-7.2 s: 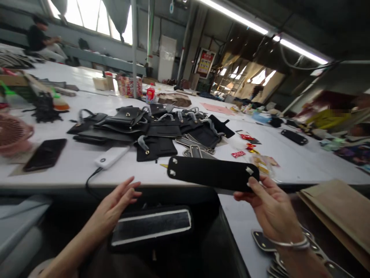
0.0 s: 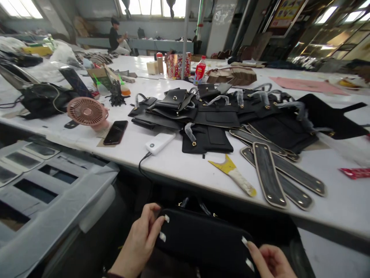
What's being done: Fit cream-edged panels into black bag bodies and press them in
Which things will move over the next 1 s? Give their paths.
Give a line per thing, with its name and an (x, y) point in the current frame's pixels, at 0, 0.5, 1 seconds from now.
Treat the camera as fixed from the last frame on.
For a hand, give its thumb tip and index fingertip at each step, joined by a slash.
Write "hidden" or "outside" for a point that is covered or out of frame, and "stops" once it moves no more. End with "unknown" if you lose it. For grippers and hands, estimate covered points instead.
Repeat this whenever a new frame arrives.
black bag body with handle: (199, 269) (200, 272) outside
left hand: (161, 216)/(160, 212) (158, 221)/(175, 209) (152, 237)/(190, 236)

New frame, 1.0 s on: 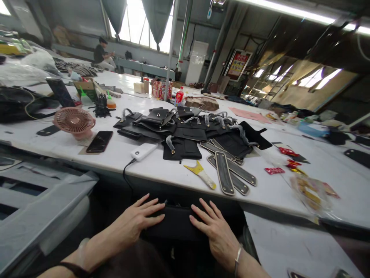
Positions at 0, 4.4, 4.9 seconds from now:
black base panel with metal studs: (175, 222) hidden (75, 226)
black bag body with handle: (173, 247) (99, 210) (104, 225)
right hand: (211, 233)/(187, 218) (106, 185)/(111, 175) (103, 174)/(105, 181)

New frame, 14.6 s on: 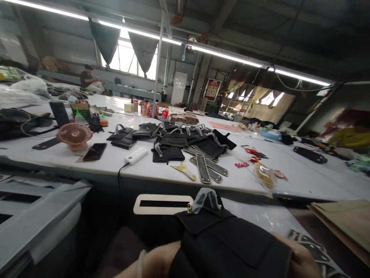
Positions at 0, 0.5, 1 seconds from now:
black bag body with handle: (228, 247) (214, 215) (165, 211)
right hand: (262, 244)/(258, 247) (239, 209)/(238, 213) (188, 197)/(189, 205)

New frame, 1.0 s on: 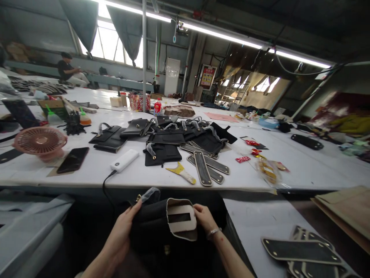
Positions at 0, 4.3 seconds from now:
black bag body with handle: (162, 230) (158, 242)
right hand: (188, 206)/(190, 214) (190, 207)/(182, 212)

